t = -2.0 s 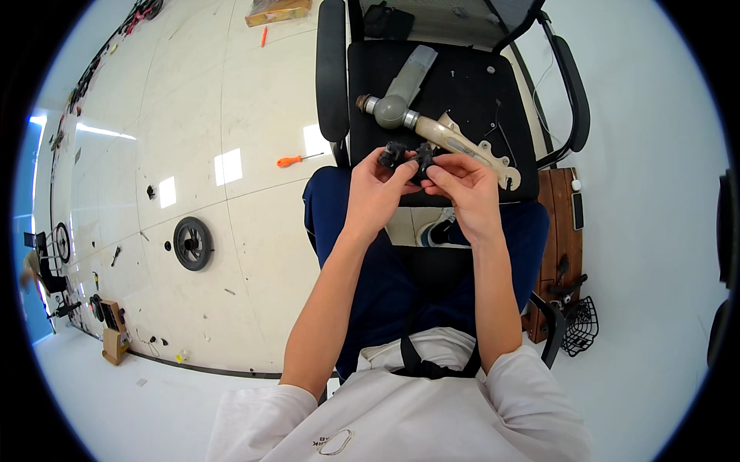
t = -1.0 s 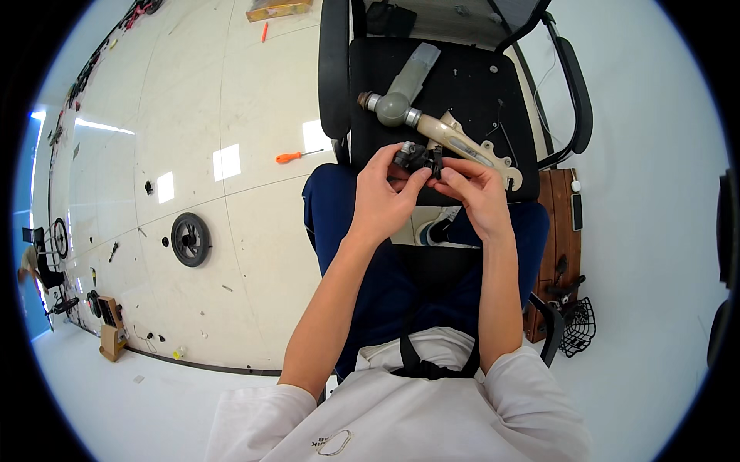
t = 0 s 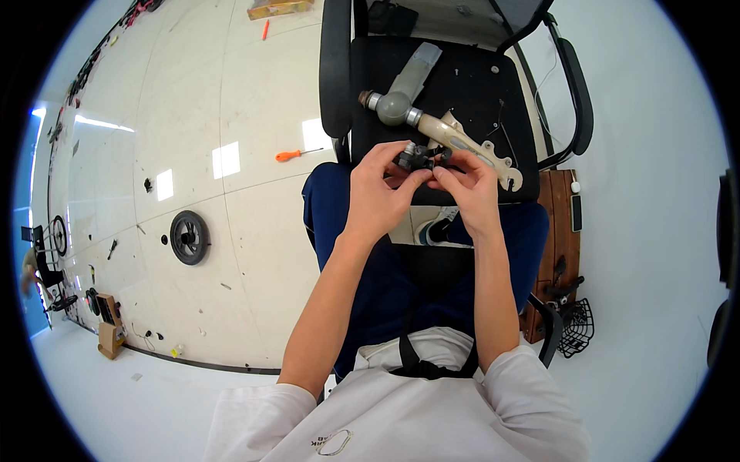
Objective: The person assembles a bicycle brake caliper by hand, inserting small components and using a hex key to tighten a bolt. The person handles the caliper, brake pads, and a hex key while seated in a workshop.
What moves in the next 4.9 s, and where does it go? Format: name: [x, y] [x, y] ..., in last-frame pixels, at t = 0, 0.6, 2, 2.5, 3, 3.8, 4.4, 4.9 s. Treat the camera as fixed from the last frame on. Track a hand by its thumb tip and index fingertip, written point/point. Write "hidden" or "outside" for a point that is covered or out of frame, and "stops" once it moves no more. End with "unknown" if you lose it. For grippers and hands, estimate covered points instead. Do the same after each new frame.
black brake caliper: [421, 157] [386, 149] [408, 161] [385, 180] [387, 178] [394, 164] [398, 160] [399, 159]
left hand: [423, 174]/[413, 148] [399, 158]/[389, 141] [413, 176]/[415, 159] [397, 188]/[396, 184] [397, 179]/[393, 176] [403, 164]/[400, 160] [408, 164]/[406, 157] [409, 165]/[401, 158]
right hand: [436, 169]/[437, 159] [506, 125]/[508, 120] [413, 176]/[420, 162] [394, 201]/[396, 186] [406, 193]/[406, 177] [435, 169]/[435, 165] [425, 177]/[425, 168] [423, 180]/[427, 170]

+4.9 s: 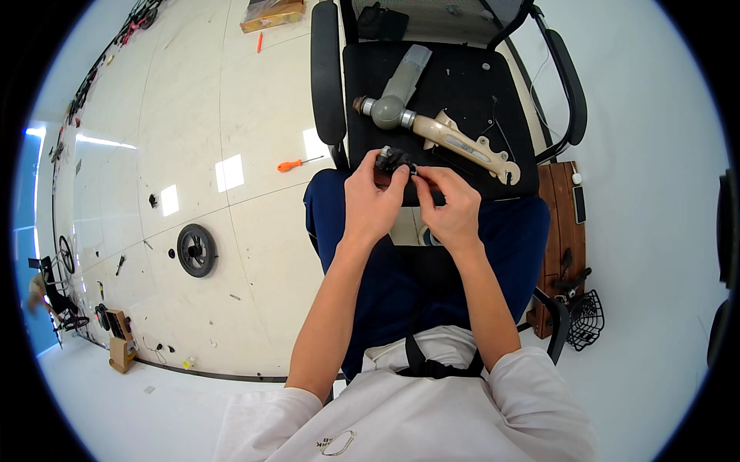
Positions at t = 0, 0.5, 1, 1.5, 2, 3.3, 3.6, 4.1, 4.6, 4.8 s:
black brake caliper: [394, 162] [396, 165] [394, 168] [400, 168] [397, 168] [397, 178] [423, 171] [415, 176] stops
left hand: [404, 166]/[396, 160] [405, 167]/[401, 163] [404, 171]/[397, 166] [406, 170]/[404, 165] [403, 171]/[402, 167] [399, 177]/[404, 175] [422, 181]/[417, 157] [410, 169]/[415, 160] [406, 169]/[414, 166] [408, 170]/[416, 167]
right hand: [419, 181]/[421, 171] [420, 178]/[422, 169] [416, 187]/[416, 179] [426, 183]/[419, 177] [420, 184]/[420, 172] [415, 181]/[426, 191] [441, 162]/[432, 184] [429, 180]/[433, 197] [427, 186]/[432, 189] [427, 186]/[432, 188]

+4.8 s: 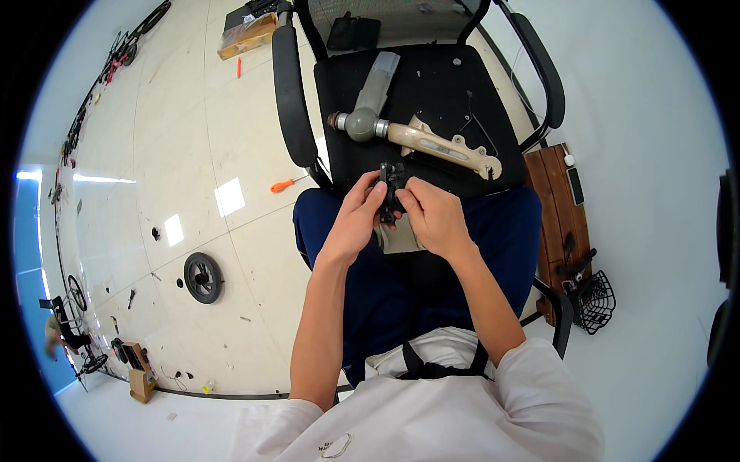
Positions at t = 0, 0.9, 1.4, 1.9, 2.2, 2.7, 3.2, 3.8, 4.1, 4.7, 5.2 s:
black brake caliper: [391, 191] [392, 200] [401, 211] [408, 210] [415, 208] [421, 205] [410, 196] [406, 201] [405, 203] [408, 190] [408, 177]
small silver bolt: hidden [395, 210] [396, 218] [405, 226] [407, 222] [411, 214] [416, 205] hidden hidden hidden hidden
left hand: [383, 181]/[393, 176] [382, 188]/[401, 177] [395, 196]/[414, 194] [400, 205]/[417, 196] [412, 229]/[423, 193] [424, 230]/[422, 191] [396, 192]/[417, 174] [395, 190]/[416, 177] [388, 216]/[417, 182] [390, 204]/[409, 169] [415, 208]/[401, 155]
right hand: [403, 195]/[410, 195] [400, 214]/[404, 196] [416, 210]/[409, 191] [427, 218]/[425, 195] [429, 210]/[428, 183] [427, 216]/[427, 180] [427, 211]/[440, 193] [424, 219]/[407, 201] [420, 219]/[403, 201] [430, 202]/[421, 191] [435, 189]/[430, 180]

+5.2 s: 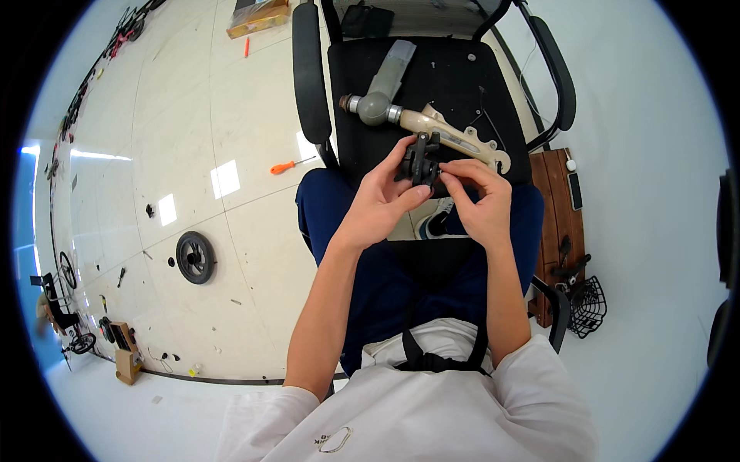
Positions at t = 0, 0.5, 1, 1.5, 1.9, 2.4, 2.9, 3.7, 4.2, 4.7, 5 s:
black brake caliper: [422, 162] [420, 165] [419, 172] [413, 183] [413, 184] [416, 186] [397, 176] [399, 164] [401, 167] [395, 158] [372, 155]
thin black hex key: [493, 127] [493, 127] [493, 127] [493, 127] [493, 127] [493, 127] [489, 121] [449, 181] [449, 185] [527, 137] [499, 118]
left hand: [429, 193]/[416, 140] [425, 196]/[415, 146] [425, 191]/[416, 161] [415, 187]/[411, 164] [413, 195]/[414, 168] [416, 197]/[418, 171] [401, 178]/[400, 162] [406, 164]/[401, 149] [416, 172]/[407, 147] [410, 167]/[401, 147] [383, 159]/[377, 144]
right hand: [448, 176]/[444, 167] [439, 178]/[440, 175] [432, 181]/[439, 182] [423, 192]/[424, 191] [426, 197]/[428, 198] [429, 193]/[430, 195] [494, 132]/[500, 130] [455, 190]/[464, 189] [453, 187]/[463, 191] [525, 144]/[529, 145] [512, 140]/[513, 137]

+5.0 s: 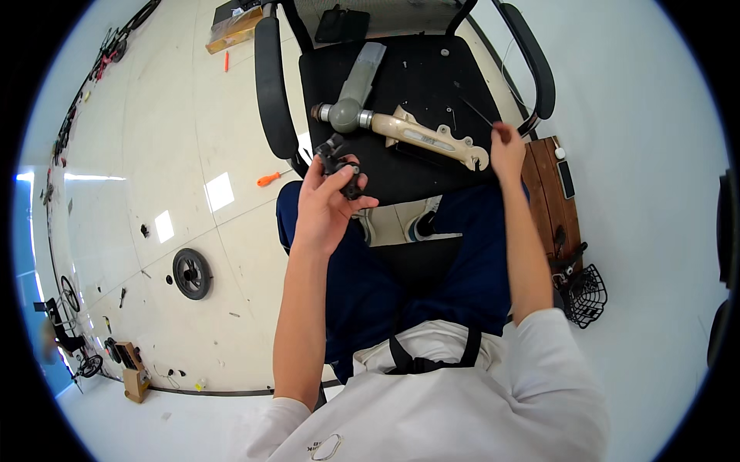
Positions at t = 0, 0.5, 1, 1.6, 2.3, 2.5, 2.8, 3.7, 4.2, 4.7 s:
black brake caliper: [340, 165] [349, 168] [355, 170] [363, 171] [369, 174] [371, 176] [370, 177] [373, 187] [381, 190] [370, 179]
small silver bolt: hidden hidden [369, 174] [377, 176] [383, 180] [383, 181] [383, 182] hidden hidden hidden
thin black hex key: [479, 112] [459, 113] stops
thicker black L-shaped hex key: [414, 157] [409, 155] [413, 179] [398, 180] [402, 191] [389, 195] [395, 193] [432, 204] [417, 213] [398, 210]
left hand: [350, 168]/[346, 153] [352, 170]/[353, 155] [358, 171]/[358, 157] [364, 170]/[368, 160] [373, 174]/[375, 162] [372, 173]/[378, 163] [367, 170]/[378, 164] [383, 183]/[387, 180] [384, 185]/[390, 192] [384, 173]/[378, 169]
right hand: [494, 133]/[495, 130] [413, 166]/[418, 158] [425, 175]/[422, 173] [419, 175]/[412, 168] [402, 177]/[401, 175] [397, 180]/[391, 173] [393, 182]/[388, 178] [402, 201]/[410, 173] [428, 218]/[432, 204] [425, 211]/[428, 214]

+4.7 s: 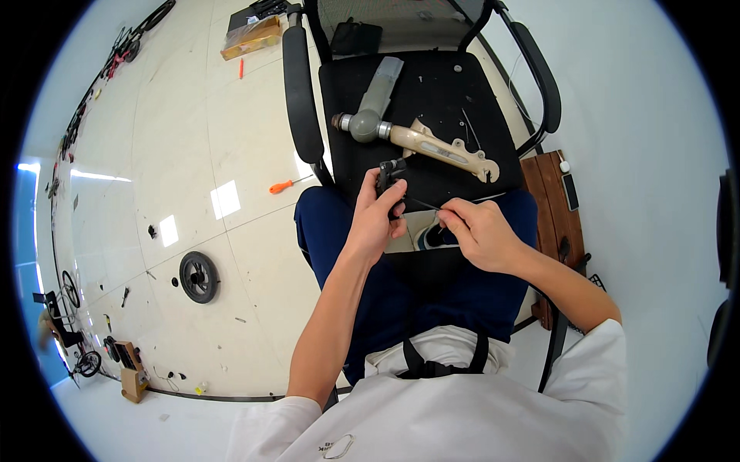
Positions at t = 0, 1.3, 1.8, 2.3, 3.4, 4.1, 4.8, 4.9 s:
black brake caliper: [391, 186] [397, 179] [405, 190] [403, 190] [416, 187] [429, 192] [389, 208] [390, 208]
thicker black L-shaped hex key: [431, 207] hidden hidden hidden hidden hidden [393, 173] [393, 173]
left hand: [404, 181]/[397, 177] [387, 179]/[398, 165] [397, 180]/[406, 180] [389, 177]/[404, 178] [421, 206]/[410, 177] [421, 212]/[415, 189] [381, 217]/[377, 203] [382, 219]/[378, 206]
right hand: [442, 217]/[444, 220] [402, 209]/[409, 191] [409, 207]/[409, 197] [408, 206]/[410, 198] [424, 200]/[413, 184] [431, 198]/[421, 183] [495, 174]/[502, 165] [490, 173]/[495, 165]

